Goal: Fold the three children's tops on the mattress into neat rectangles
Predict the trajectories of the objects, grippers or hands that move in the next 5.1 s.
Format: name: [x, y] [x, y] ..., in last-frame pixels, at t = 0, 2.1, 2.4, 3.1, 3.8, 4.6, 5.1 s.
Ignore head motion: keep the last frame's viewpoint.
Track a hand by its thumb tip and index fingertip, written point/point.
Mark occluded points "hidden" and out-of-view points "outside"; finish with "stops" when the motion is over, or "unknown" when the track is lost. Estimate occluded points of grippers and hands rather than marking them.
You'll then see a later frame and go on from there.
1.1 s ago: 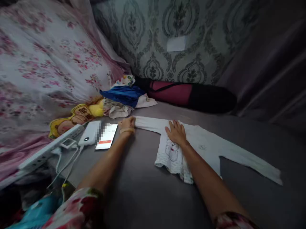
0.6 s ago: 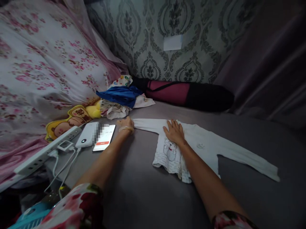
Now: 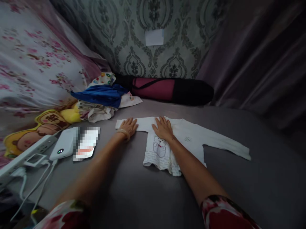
left hand: [138, 125]/[137, 120] [136, 156]/[141, 149] [136, 158]/[139, 156] [144, 159]/[154, 155] [167, 166]/[167, 164] [177, 173]/[177, 158] [176, 176]/[180, 162]
right hand: [153, 125]/[156, 118] [213, 181]/[207, 167] [215, 184]/[207, 175] [200, 173]/[188, 168] [181, 160]/[188, 170] [179, 157]/[179, 144] [178, 126]/[180, 120]

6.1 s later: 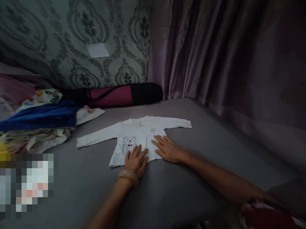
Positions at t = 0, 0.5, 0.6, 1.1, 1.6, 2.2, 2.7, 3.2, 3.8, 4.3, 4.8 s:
left hand: [146, 158]/[147, 150] [129, 150]/[129, 147] [117, 149]/[116, 148] [116, 155]/[114, 156] [114, 159]/[113, 163] [115, 159]/[113, 164] [115, 160]/[112, 167] [113, 161]/[109, 169] [111, 161]/[108, 169] [112, 154]/[109, 160] [139, 158]/[140, 154]
right hand: [156, 152]/[152, 141] [159, 158]/[159, 159] [148, 150]/[149, 153] [121, 140]/[120, 134] [116, 142]/[118, 135] [115, 133]/[115, 133] [119, 134]/[117, 130] [117, 147]/[119, 136] [121, 183]/[112, 176] [152, 141]/[151, 133] [162, 170]/[156, 156]

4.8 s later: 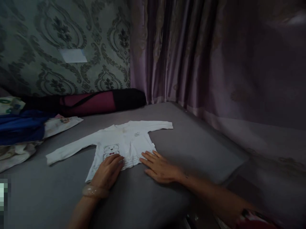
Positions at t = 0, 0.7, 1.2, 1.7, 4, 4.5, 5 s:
left hand: [123, 163]/[124, 159] [123, 164]/[125, 160] [122, 156]/[123, 158] [143, 129]/[143, 124] [122, 122]/[123, 125] [125, 125]/[122, 126] [119, 126]/[117, 127]
right hand: [146, 171]/[140, 159] [171, 121]/[169, 120] [166, 123]/[166, 122] unknown

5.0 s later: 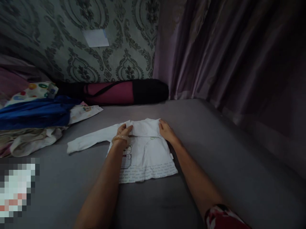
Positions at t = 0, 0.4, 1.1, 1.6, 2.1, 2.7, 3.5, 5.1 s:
left hand: [134, 125]/[132, 125] [131, 127]/[130, 125] [127, 136]/[127, 130] [126, 159]/[127, 148] [121, 156]/[122, 148] stops
right hand: [160, 124]/[158, 120] [155, 129]/[158, 122] [153, 128]/[156, 121] [150, 128]/[156, 122] [145, 128]/[151, 121] [131, 132]/[134, 124] [121, 131]/[126, 123] [75, 146]/[76, 144]

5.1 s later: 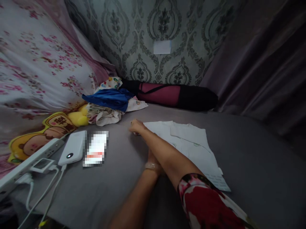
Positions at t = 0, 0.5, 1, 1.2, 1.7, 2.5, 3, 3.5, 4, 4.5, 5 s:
right hand: [131, 130]/[130, 129] [163, 113]/[162, 112] [187, 124]/[187, 124] [189, 129]/[190, 126] [196, 133]/[192, 128] [171, 125]/[169, 126] [165, 121]/[163, 120] [168, 122]/[165, 119] [157, 129]/[160, 122] [167, 131]/[167, 125] [177, 130]/[177, 125]

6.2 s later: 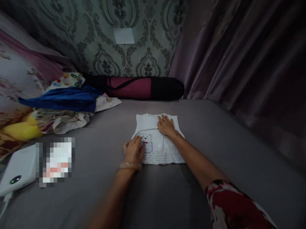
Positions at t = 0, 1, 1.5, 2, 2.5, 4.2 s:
white long-sleeved children's top with bear print: [158, 138] [158, 138] [158, 138] [158, 139] [158, 139] [156, 124]
left hand: [142, 145]/[142, 138] [140, 146]/[133, 137] unknown
right hand: [159, 122]/[158, 117] [165, 165]/[160, 151] [190, 165]/[181, 156] [196, 162]/[183, 154] [189, 155]/[178, 149] [179, 119]/[178, 119]

